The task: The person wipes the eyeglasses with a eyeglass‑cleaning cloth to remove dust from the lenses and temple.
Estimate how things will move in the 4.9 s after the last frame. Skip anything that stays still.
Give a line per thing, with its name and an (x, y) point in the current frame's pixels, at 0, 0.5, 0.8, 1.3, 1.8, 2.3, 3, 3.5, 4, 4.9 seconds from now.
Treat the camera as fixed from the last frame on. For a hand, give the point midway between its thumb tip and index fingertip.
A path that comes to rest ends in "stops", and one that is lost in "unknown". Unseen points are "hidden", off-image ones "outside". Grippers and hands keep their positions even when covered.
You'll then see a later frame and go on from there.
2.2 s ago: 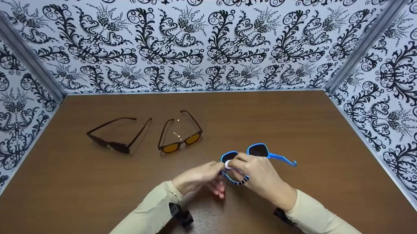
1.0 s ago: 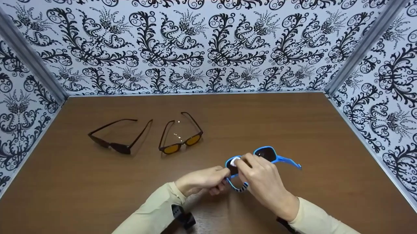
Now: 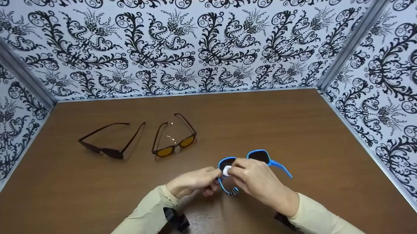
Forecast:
blue-framed sunglasses: (243, 161) (244, 158) (246, 156) (239, 159) (239, 159) (230, 157) stops
white cleaning cloth: (227, 170) (227, 160) (225, 166) (236, 164) (247, 151) (236, 151) (239, 148) (240, 150) (238, 151) (242, 154)
right hand: (231, 175) (231, 164) (228, 172) (240, 169) (252, 149) (240, 152) (243, 146) (243, 149) (240, 146) (246, 147)

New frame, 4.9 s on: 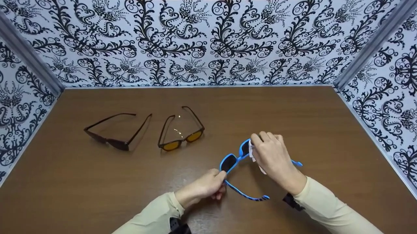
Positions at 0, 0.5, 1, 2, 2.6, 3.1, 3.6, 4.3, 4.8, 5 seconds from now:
blue-framed sunglasses: (239, 159) (239, 158) (238, 158) (227, 133) (216, 122) (218, 122) (231, 129) (232, 131) (219, 118) (218, 115)
white cleaning cloth: (252, 153) (249, 161) (250, 153) (240, 157) (272, 135) (263, 147) (263, 141) (261, 132) (261, 136) (259, 139)
left hand: (224, 184) (224, 183) (224, 185) (216, 157) (203, 144) (206, 146) (215, 153) (217, 157) (208, 143) (206, 141)
right hand: (257, 147) (247, 154) (256, 151) (247, 152) (281, 131) (269, 138) (266, 134) (263, 130) (262, 133) (262, 135)

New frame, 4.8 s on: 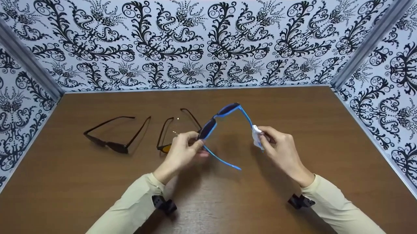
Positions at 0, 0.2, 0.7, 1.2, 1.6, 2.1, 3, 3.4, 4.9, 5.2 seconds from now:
blue-framed sunglasses: (217, 119) (215, 116) (223, 124) (224, 126) (214, 115) (208, 111) (226, 126) (224, 119) (219, 118) (216, 113)
white cleaning cloth: (258, 136) (257, 140) (255, 133) (252, 128) (255, 140) (252, 149) (250, 125) (256, 136) (257, 144) (245, 158)
left hand: (206, 144) (204, 142) (210, 149) (211, 151) (203, 141) (199, 137) (213, 151) (211, 145) (206, 142) (205, 140)
right hand: (260, 134) (260, 136) (258, 128) (258, 124) (260, 134) (258, 147) (259, 124) (264, 133) (265, 144) (254, 158)

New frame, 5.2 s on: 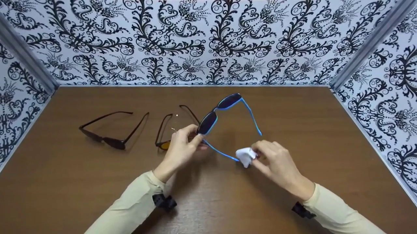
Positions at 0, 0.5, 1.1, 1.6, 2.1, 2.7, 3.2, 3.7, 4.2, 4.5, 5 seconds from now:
blue-framed sunglasses: (218, 110) (224, 112) (228, 114) (226, 115) (222, 113) (226, 113) (225, 108) (210, 104) (211, 105) (213, 109) (224, 109)
white cleaning cloth: (246, 156) (232, 154) (220, 142) (220, 148) (233, 159) (219, 148) (222, 145) (243, 156) (236, 159) (224, 156) (212, 146)
left hand: (206, 137) (211, 136) (214, 137) (213, 140) (208, 139) (212, 137) (211, 134) (199, 127) (198, 128) (202, 134) (212, 137)
right hand: (254, 156) (237, 156) (225, 144) (224, 151) (239, 163) (224, 148) (227, 148) (246, 157) (241, 158) (230, 152) (216, 144)

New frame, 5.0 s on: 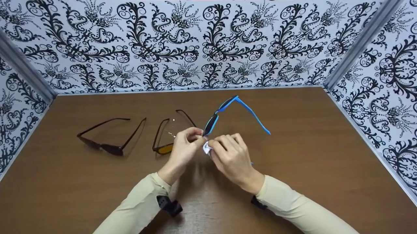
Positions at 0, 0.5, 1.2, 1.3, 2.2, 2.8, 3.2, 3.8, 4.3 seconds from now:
blue-framed sunglasses: (218, 112) (209, 113) (213, 123) (214, 122) (207, 116) (218, 106) (234, 110) (235, 132) hidden
white cleaning cloth: (208, 148) (223, 157) (212, 159) (211, 158) (244, 164) (267, 163) (268, 164) (262, 165) hidden
left hand: (208, 140) (200, 138) (205, 149) (206, 149) (196, 139) (202, 124) (213, 120) (216, 133) unknown
right hand: (212, 146) (230, 157) (217, 156) (215, 155) (249, 162) (273, 160) (275, 162) (269, 163) unknown

